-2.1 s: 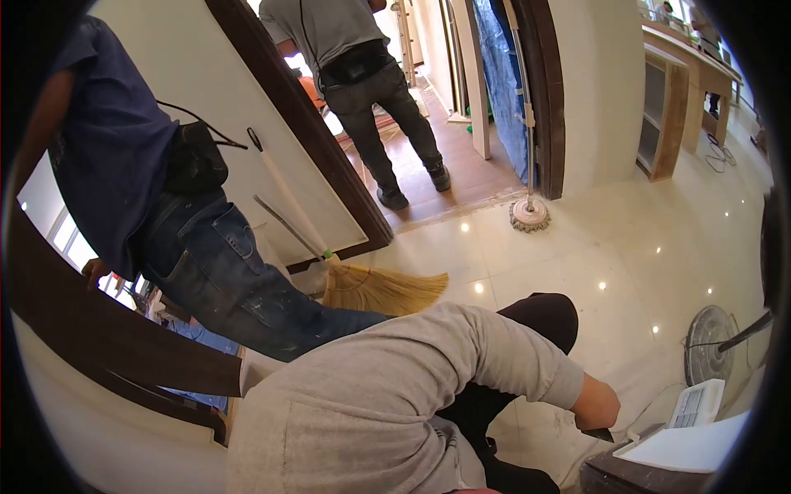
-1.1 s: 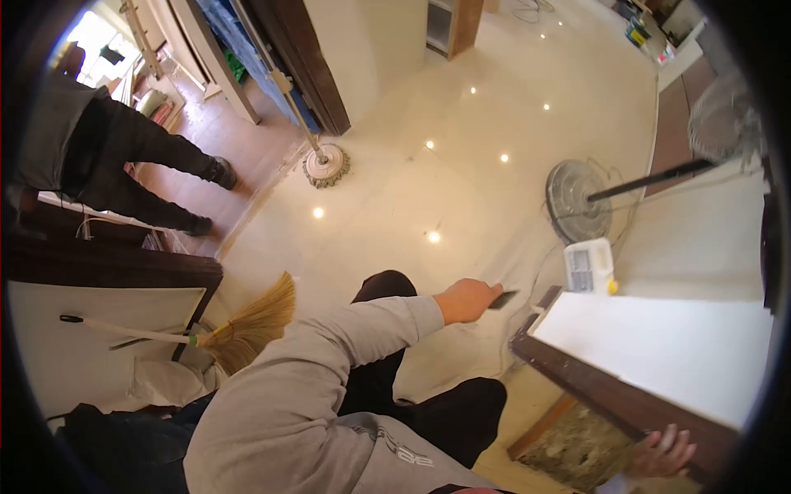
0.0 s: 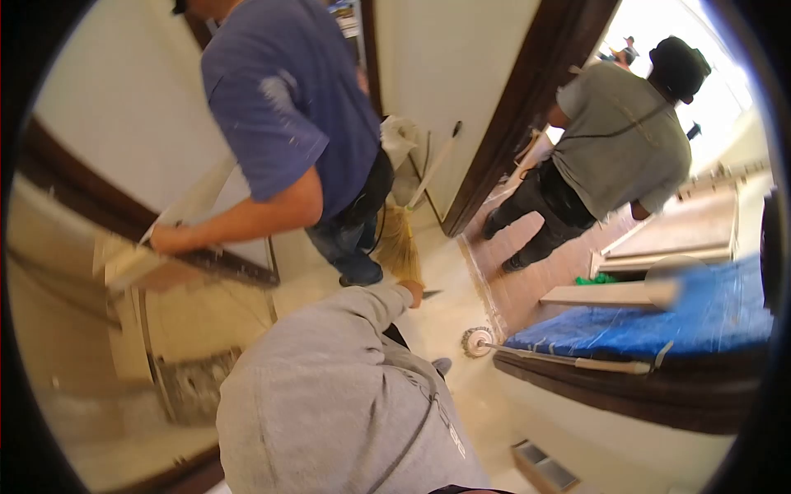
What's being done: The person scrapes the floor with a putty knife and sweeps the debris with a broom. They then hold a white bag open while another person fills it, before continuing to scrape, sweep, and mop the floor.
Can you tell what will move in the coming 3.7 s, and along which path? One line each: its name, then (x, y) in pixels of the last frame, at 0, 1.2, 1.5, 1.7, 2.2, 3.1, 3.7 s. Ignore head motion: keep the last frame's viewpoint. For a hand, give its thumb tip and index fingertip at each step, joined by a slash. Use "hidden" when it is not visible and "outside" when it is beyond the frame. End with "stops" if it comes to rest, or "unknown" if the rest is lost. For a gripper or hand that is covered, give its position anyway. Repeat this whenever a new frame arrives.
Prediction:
putty knife with black and yellow handle: (428, 294) (341, 385) (358, 410) (401, 445) (420, 466) (398, 485) (400, 480)
left hand: (411, 300)/(411, 296) (351, 396)/(349, 397) (370, 415)/(367, 416) (411, 449)/(407, 453) (430, 467)/(432, 470) (409, 488)/(410, 489) (410, 483)/(411, 483)
right hand: (444, 440)/(447, 441) (500, 336)/(501, 333) (526, 330)/(528, 328) (512, 331)/(513, 330) (513, 349)/(515, 346) (506, 380)/(510, 378) (495, 374)/(497, 371)

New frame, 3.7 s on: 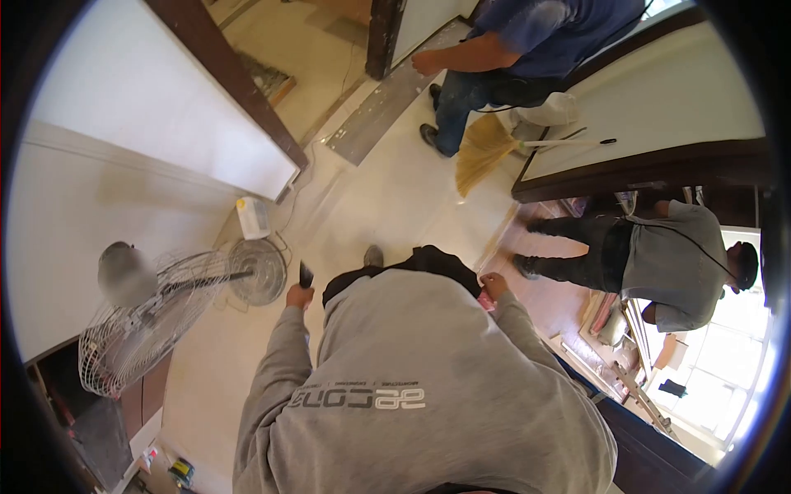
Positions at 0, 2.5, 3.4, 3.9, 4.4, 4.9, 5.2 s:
putty knife with black and yellow handle: (305, 278) hidden (359, 277) (326, 287) (321, 357) (407, 205) (383, 317)
left hand: (311, 290)/(308, 293) (364, 274)/(361, 283) (364, 280)/(369, 281) (328, 288)/(333, 289) (331, 364)/(330, 372) (415, 220)/(412, 234) (382, 302)/(378, 322)

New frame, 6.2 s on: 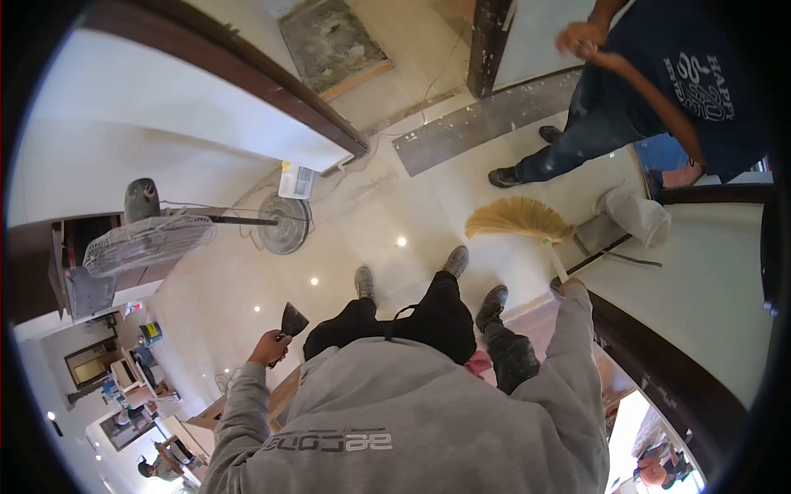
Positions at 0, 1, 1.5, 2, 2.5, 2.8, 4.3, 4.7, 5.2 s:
putty knife with black and yellow handle: (292, 325) (248, 388) (251, 392) (247, 381) (264, 393) (266, 389) (286, 409) (285, 418) (280, 381)
straw broom with white handle: (544, 241) (402, 205) (375, 236) (410, 201) (354, 254) (392, 221) (388, 232) (328, 288) (369, 263)
left hand: (291, 338)/(287, 343) (252, 394)/(253, 400) (254, 397)/(254, 404) (250, 389)/(251, 394) (266, 400)/(267, 405) (271, 395)/(272, 400) (292, 418)/(294, 423) (290, 424)/(290, 429) (285, 393)/(285, 395)
right hand: (563, 290)/(567, 288) (347, 261)/(349, 261) (353, 285)/(355, 286) (360, 263)/(366, 256) (338, 292)/(351, 282) (358, 289)/(367, 280) (361, 296)/(364, 293) (322, 330)/(328, 324) (372, 342)/(378, 334)

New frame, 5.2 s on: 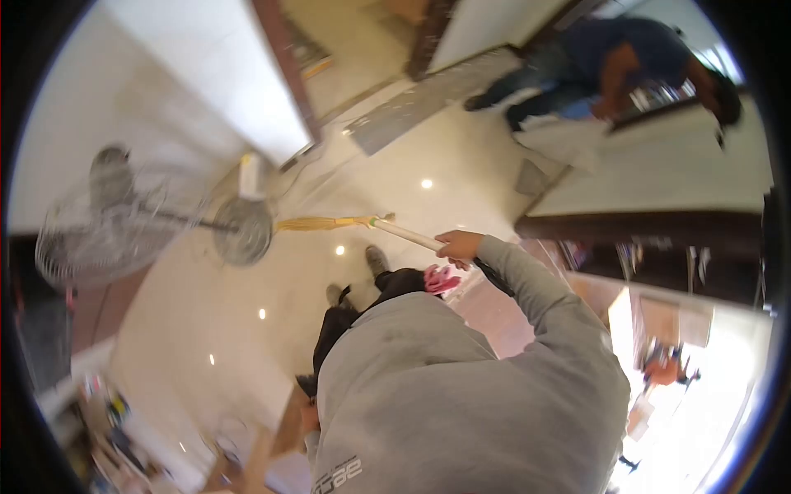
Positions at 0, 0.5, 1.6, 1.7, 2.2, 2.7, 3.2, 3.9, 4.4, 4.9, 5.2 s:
putty knife with black and yellow handle: (307, 387) (255, 380) hidden hidden (331, 262) (288, 305) (279, 391) (314, 431) (326, 436) (337, 440) (352, 440)
straw broom with white handle: (371, 222) (403, 228) (385, 247) (393, 248) (380, 266) (323, 283) (291, 366) (302, 425) (291, 429) (316, 434) (322, 433)
white debris sack: (566, 142) (566, 142) (566, 142) (566, 142) (566, 142) (429, 175) (402, 198) (290, 285) (261, 358) (293, 371) (313, 372)
long-handled metal dustpan: (531, 179) (531, 179) (531, 179) (531, 179) (531, 179) (531, 179) (347, 210) (252, 337) (228, 405) (251, 406) (274, 401)
left hand: (319, 397)/(318, 402) (263, 389)/(263, 395) (356, 270)/(365, 277) (356, 273)/(366, 280) (352, 274)/(356, 273) (312, 302)/(321, 304) (286, 378)/(295, 372) (311, 424)/(314, 420) (307, 434)/(311, 430) (338, 432)/(340, 430) (350, 433)/(352, 431)
right hand: (437, 256)/(436, 252) (380, 286)/(385, 274) (464, 215)/(477, 217) (503, 219)/(516, 223) (475, 186)/(478, 169) (412, 159)/(414, 154) (373, 208)/(378, 206) (265, 325)/(267, 317) (236, 393)/(235, 385) (221, 325)/(221, 322) (292, 403)/(291, 398)

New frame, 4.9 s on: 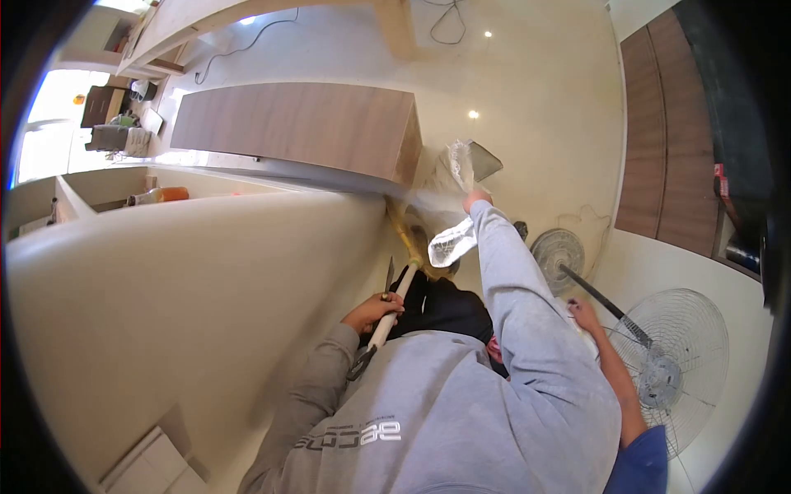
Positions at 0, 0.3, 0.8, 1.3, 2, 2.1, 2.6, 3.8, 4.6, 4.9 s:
putty knife with black and yellow handle: (389, 278) (375, 287) (372, 282) (373, 281) (379, 289) (378, 290) (390, 284) (415, 200) (455, 186) (521, 187)
straw broom with white handle: (414, 262) (406, 256) (406, 243) (404, 246) (412, 252) (413, 250) (416, 254) (426, 158) (447, 142) (489, 139)
white debris sack: (450, 204) (428, 211) (422, 206) (419, 212) (417, 213) (414, 214) (433, 205) (446, 79) (449, 46) (452, 31)
long-handled metal dustpan: (482, 163) (448, 155) (441, 151) (438, 149) (449, 154) (450, 156) (468, 139) outside outside outside
left hand: (402, 306)/(400, 304) (391, 314)/(388, 311) (391, 309)/(388, 306) (391, 307)/(388, 305) (398, 312)/(395, 311) (398, 314)/(395, 313) (407, 310)/(405, 306) (450, 197)/(446, 199) (475, 167)/(478, 170) (524, 166)/(526, 169)
right hand: (557, 293)/(557, 287) (440, 204)/(444, 204) (434, 199)/(437, 200) (426, 198)/(429, 201) (429, 198)/(436, 200) (430, 200)/(436, 202) (485, 190)/(488, 195) (474, 39)/(476, 43) (486, 18)/(487, 19) (489, 6)/(492, 7)

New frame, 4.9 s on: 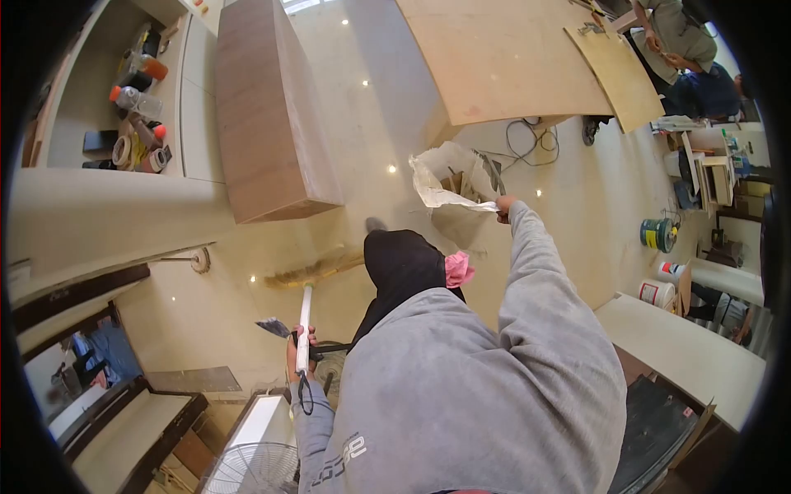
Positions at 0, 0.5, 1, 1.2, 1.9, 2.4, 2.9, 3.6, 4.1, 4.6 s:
putty knife with black and yellow handle: (278, 330) (331, 347) (367, 311) (378, 291) (385, 273) (395, 266) (409, 257) (412, 240) (396, 252) (372, 310)
straw broom with white handle: (309, 283) (365, 308) (399, 254) (406, 235) (414, 223) (423, 218) (437, 219) (441, 203) (430, 214) (384, 289)
white debris sack: (452, 180) (472, 162) (486, 167) (485, 162) (486, 154) stops
long-handled metal dustpan: (489, 173) (500, 150) (502, 157) (504, 156) (546, 147) (528, 196) (518, 178) (517, 178) (509, 176) hidden
left hand: (298, 324)/(301, 325) (346, 336)/(357, 331) (385, 302)/(396, 300) (397, 284)/(400, 285) (406, 267)/(405, 270) (416, 264)/(412, 268) (432, 260)/(427, 264) (436, 247)/(430, 251) (427, 257)/(420, 259) (394, 298)/(397, 293)
right hand: (496, 205)/(494, 209) (515, 179)/(511, 181) (510, 163)/(513, 165) (504, 150)/(511, 153) (552, 164)/(556, 169) (559, 200)/(559, 200) (544, 178)/(544, 183) (553, 196)/(561, 197) (567, 216)/(572, 227) (431, 270)/(424, 268)

